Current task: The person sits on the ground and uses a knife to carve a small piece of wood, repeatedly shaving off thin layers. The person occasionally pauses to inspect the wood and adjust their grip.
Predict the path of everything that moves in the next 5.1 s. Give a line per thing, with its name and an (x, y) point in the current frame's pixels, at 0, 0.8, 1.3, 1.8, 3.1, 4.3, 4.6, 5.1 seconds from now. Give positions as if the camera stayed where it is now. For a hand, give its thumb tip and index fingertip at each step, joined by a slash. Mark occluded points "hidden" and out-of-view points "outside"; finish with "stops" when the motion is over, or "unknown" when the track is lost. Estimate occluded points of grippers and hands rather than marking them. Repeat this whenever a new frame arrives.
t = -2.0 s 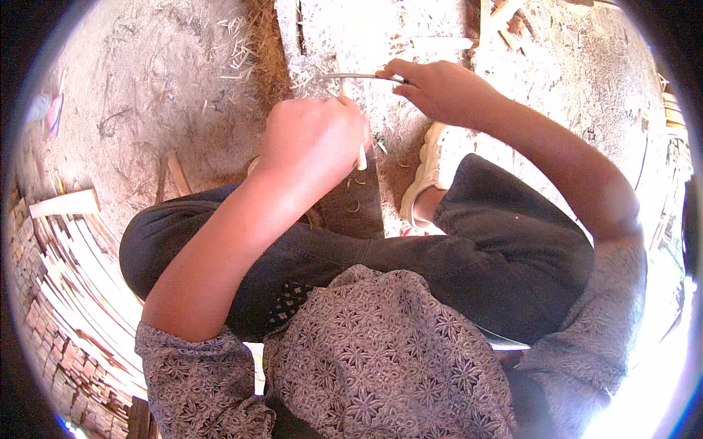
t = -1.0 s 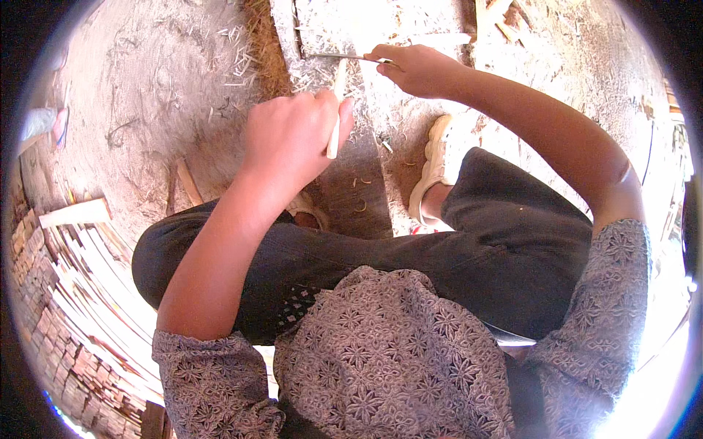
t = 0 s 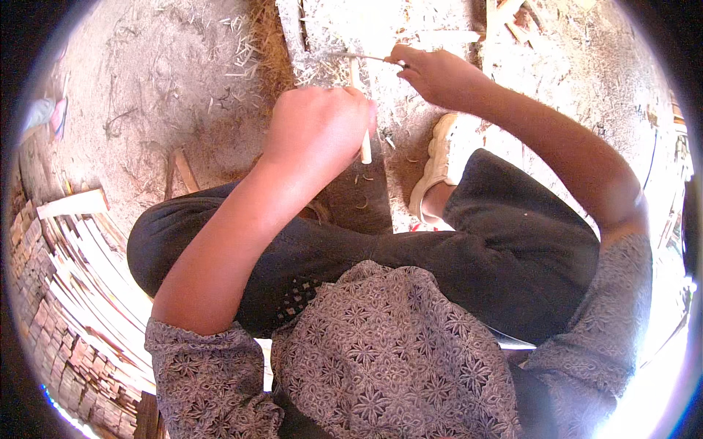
thin-bladed carving knife: (381, 59) (369, 64) (369, 53) (395, 66) (370, 65) (373, 67) (366, 54) (376, 55)
small pale wooden stick: (361, 111) (353, 109) (356, 104) (320, 97) (311, 94) (321, 100) (327, 91) (311, 72)
left hand: (373, 104)/(343, 116) (363, 99)/(334, 115) (366, 97)/(338, 116) (335, 90)/(311, 103) (335, 70)/(316, 96) (339, 75)/(316, 100) (345, 71)/(319, 98) (327, 56)/(301, 86)
right hand: (401, 72)/(395, 60) (393, 81)/(388, 69) (386, 65)/(382, 53) (422, 79)/(407, 67) (402, 83)/(386, 66) (405, 86)/(387, 64) (392, 73)/(377, 55) (396, 75)/(384, 59)

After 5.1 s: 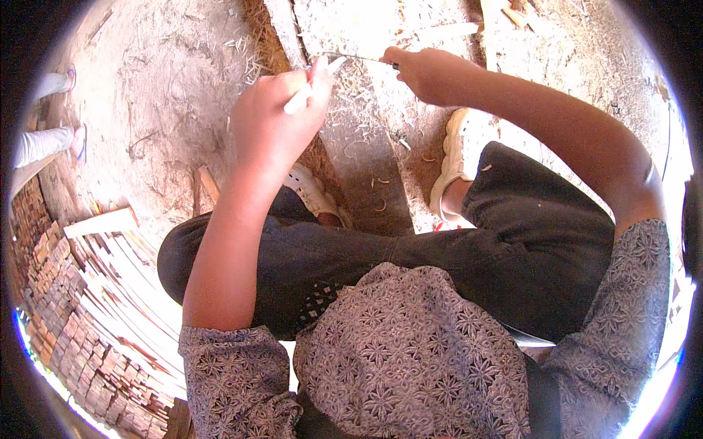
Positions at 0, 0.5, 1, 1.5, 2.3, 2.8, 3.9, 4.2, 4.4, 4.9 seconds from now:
thin-bladed carving knife: (375, 60) (357, 70) (324, 84) (356, 71) (349, 78) (353, 69) (365, 67) (359, 61) (367, 53) (368, 59)
small pale wooden stick: (311, 87) (302, 98) (328, 124) (336, 114) (342, 111) (346, 111) (343, 113) (347, 115) (352, 112) (358, 119)
left hand: (322, 69)/(304, 101) (320, 73)/(304, 105) (345, 98)/(324, 116) (350, 94)/(326, 114) (356, 96)/(327, 117) (353, 104)/(328, 119) (378, 134)/(344, 140) (381, 133)/(352, 137) (387, 134)/(358, 139) (391, 154)/(363, 156)
right hand: (396, 77)/(383, 63) (393, 85)/(379, 68) (377, 96)/(355, 80) (394, 85)/(375, 67) (391, 86)/(371, 71) (391, 81)/(371, 63) (400, 76)/(373, 62) (398, 68)/(365, 57) (400, 57)/(369, 49) (396, 63)/(378, 54)

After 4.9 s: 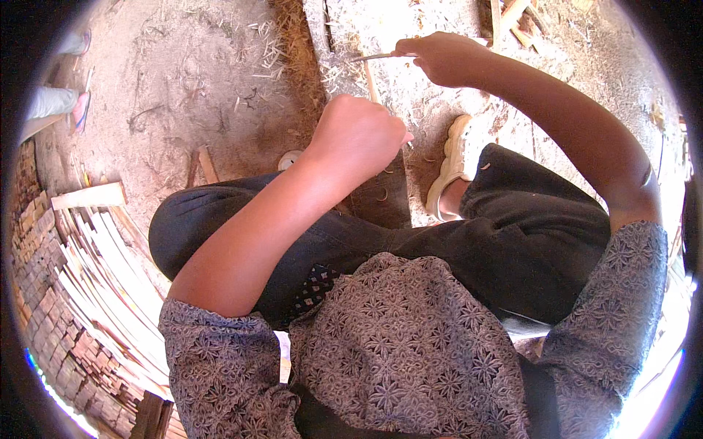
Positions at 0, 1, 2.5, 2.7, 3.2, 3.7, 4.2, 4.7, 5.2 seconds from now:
thin-bladed carving knife: (390, 55) (413, 58) (400, 50) (409, 59) (406, 51) (412, 58) (414, 61) (407, 56) (412, 64)
small pale wooden stick: (378, 103) (375, 96) (378, 91) (378, 94) (380, 93) (384, 99) (390, 98) (393, 94) (377, 98)
left hand: (404, 140)/(377, 139) (406, 129)/(383, 125) (423, 115)/(389, 120) (417, 120)/(387, 117) (415, 117)/(389, 113) (415, 117)/(389, 115) (417, 112)/(397, 115) (428, 113)/(406, 115) (412, 118)/(383, 119)
right hand: (416, 63)/(399, 52) (444, 59)/(440, 53) (421, 58)/(416, 49) (432, 66)/(427, 58) (426, 60)/(424, 56) (436, 66)/(429, 58) (436, 68)/(430, 62) (425, 68)/(421, 59) (433, 74)/(428, 65)

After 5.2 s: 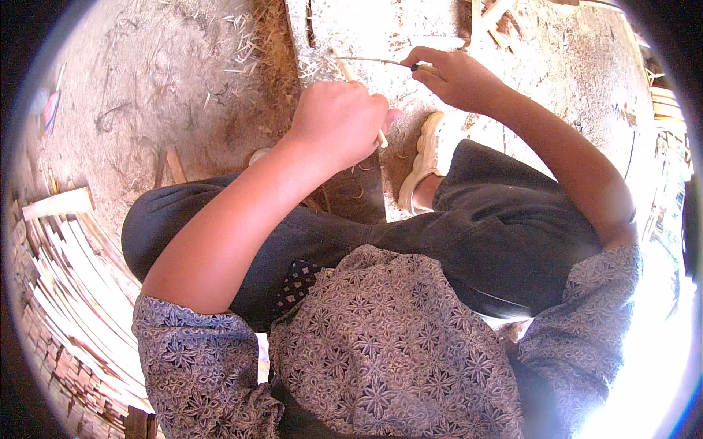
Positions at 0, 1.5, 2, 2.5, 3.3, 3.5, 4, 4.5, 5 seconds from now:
thin-bladed carving knife: (393, 63) (367, 61) (375, 50) (378, 46) (372, 48) (388, 57) (391, 61) (374, 51) (370, 47)
right hand: (414, 73)/(409, 64) (393, 71)/(387, 63) (392, 61)/(387, 53) (399, 55)/(392, 46) (393, 56)/(387, 49) (410, 65)/(403, 57) (406, 69)/(404, 59) (390, 59)/(388, 51) (386, 54)/(386, 46)

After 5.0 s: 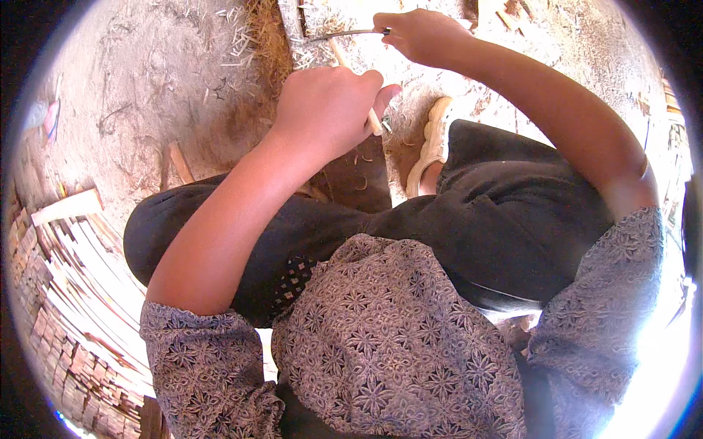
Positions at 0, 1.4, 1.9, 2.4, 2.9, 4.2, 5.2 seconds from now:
thin-bladed carving knife: (368, 32) (372, 37) (367, 36) (368, 39) (372, 48) (370, 42) (372, 49)
small pale wooden stick: (357, 87) (349, 85) (348, 84) (348, 86) (342, 89) (347, 91) (338, 91)
left hand: (396, 96)/(361, 97) (378, 81)/(346, 85) (377, 82)/(346, 86) (375, 80)/(345, 84) (370, 80)/(338, 83) (368, 85)/(342, 83) (366, 79)/(335, 80)
right hand: (385, 38)/(385, 31) (391, 47)/(389, 39) (382, 43)/(380, 36) (385, 48)/(380, 40) (393, 57)/(386, 48) (388, 52)/(383, 43) (397, 58)/(390, 49)

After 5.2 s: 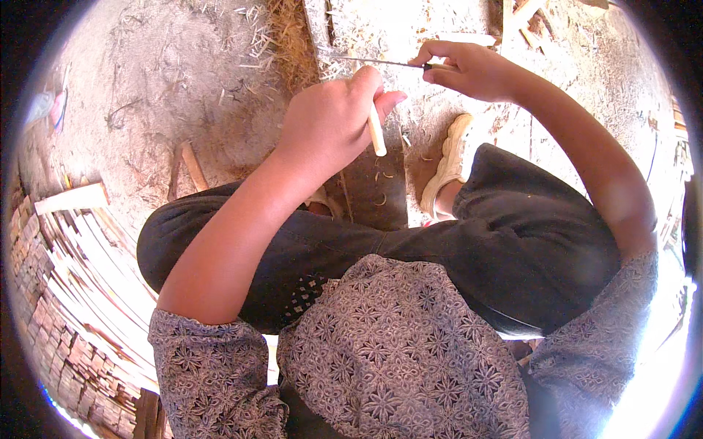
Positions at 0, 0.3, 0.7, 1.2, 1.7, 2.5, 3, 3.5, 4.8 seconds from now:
thin-bladed carving knife: (403, 64) (403, 57) (402, 56) (393, 50) (389, 55) (392, 48) (389, 52) (385, 69) (389, 60)
small pale wooden stick: (371, 110) (369, 111) (364, 116) (364, 114) (368, 117) (366, 112) (364, 115) (362, 119) (342, 112)
left hand: (401, 100)/(369, 98) (398, 106)/(370, 101) (393, 114)/(360, 113) (398, 113)/(361, 112) (388, 107)/(366, 104) (391, 104)/(367, 102) (393, 101)/(362, 104) (394, 105)/(360, 109) (380, 86)/(351, 81)
right hand: (428, 77)/(421, 65) (424, 68)/(416, 58) (423, 66)/(417, 57) (411, 59)/(408, 52) (411, 65)/(404, 57) (413, 57)/(410, 50) (409, 60)/(404, 48) (410, 77)/(403, 68) (406, 74)/(403, 63)

